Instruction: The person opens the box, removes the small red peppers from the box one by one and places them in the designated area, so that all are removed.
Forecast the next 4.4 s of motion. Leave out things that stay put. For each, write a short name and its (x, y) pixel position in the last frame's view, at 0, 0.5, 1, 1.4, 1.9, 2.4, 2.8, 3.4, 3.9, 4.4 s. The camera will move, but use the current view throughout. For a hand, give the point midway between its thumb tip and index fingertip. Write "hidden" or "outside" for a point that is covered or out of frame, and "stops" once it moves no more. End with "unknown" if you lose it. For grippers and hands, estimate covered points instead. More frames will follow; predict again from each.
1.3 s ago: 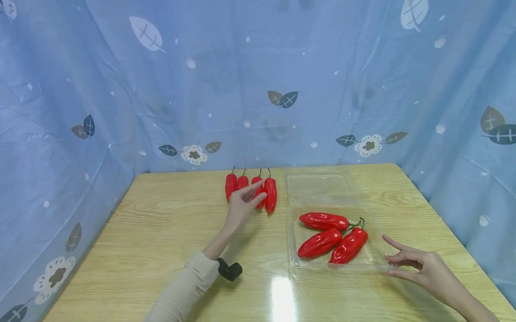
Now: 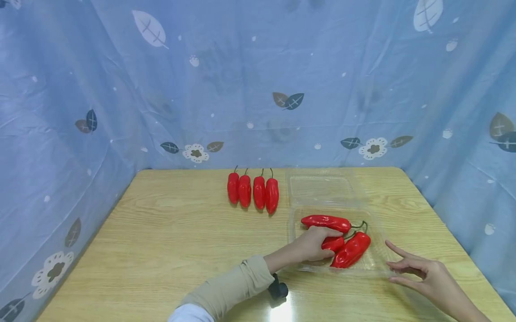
red pepper: (326, 245) (329, 237) (324, 252) (286, 263) (274, 243) (272, 238) stops
red pepper: (352, 250) (352, 250) (352, 250) (352, 250) (352, 250) (352, 250) (352, 250) (363, 249) (356, 233) (336, 248)
left hand: (341, 247) (347, 237) (342, 242) (297, 242) (279, 223) (276, 215) (342, 234) (376, 248) (373, 229) (356, 244)

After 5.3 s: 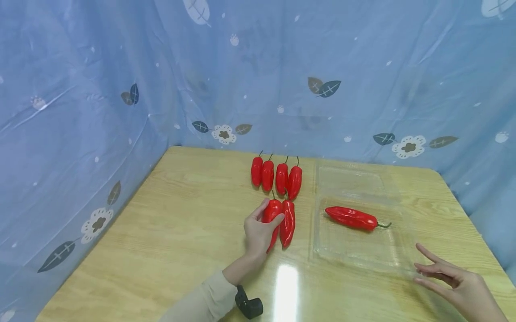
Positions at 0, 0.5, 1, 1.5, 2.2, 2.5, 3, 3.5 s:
red pepper: (352, 218) (352, 218) (352, 218) (352, 218) (357, 221) (358, 228) (355, 226) hidden
left hand: (277, 207) (279, 204) (280, 200) (347, 241) (373, 230) (372, 236) (374, 232) unknown

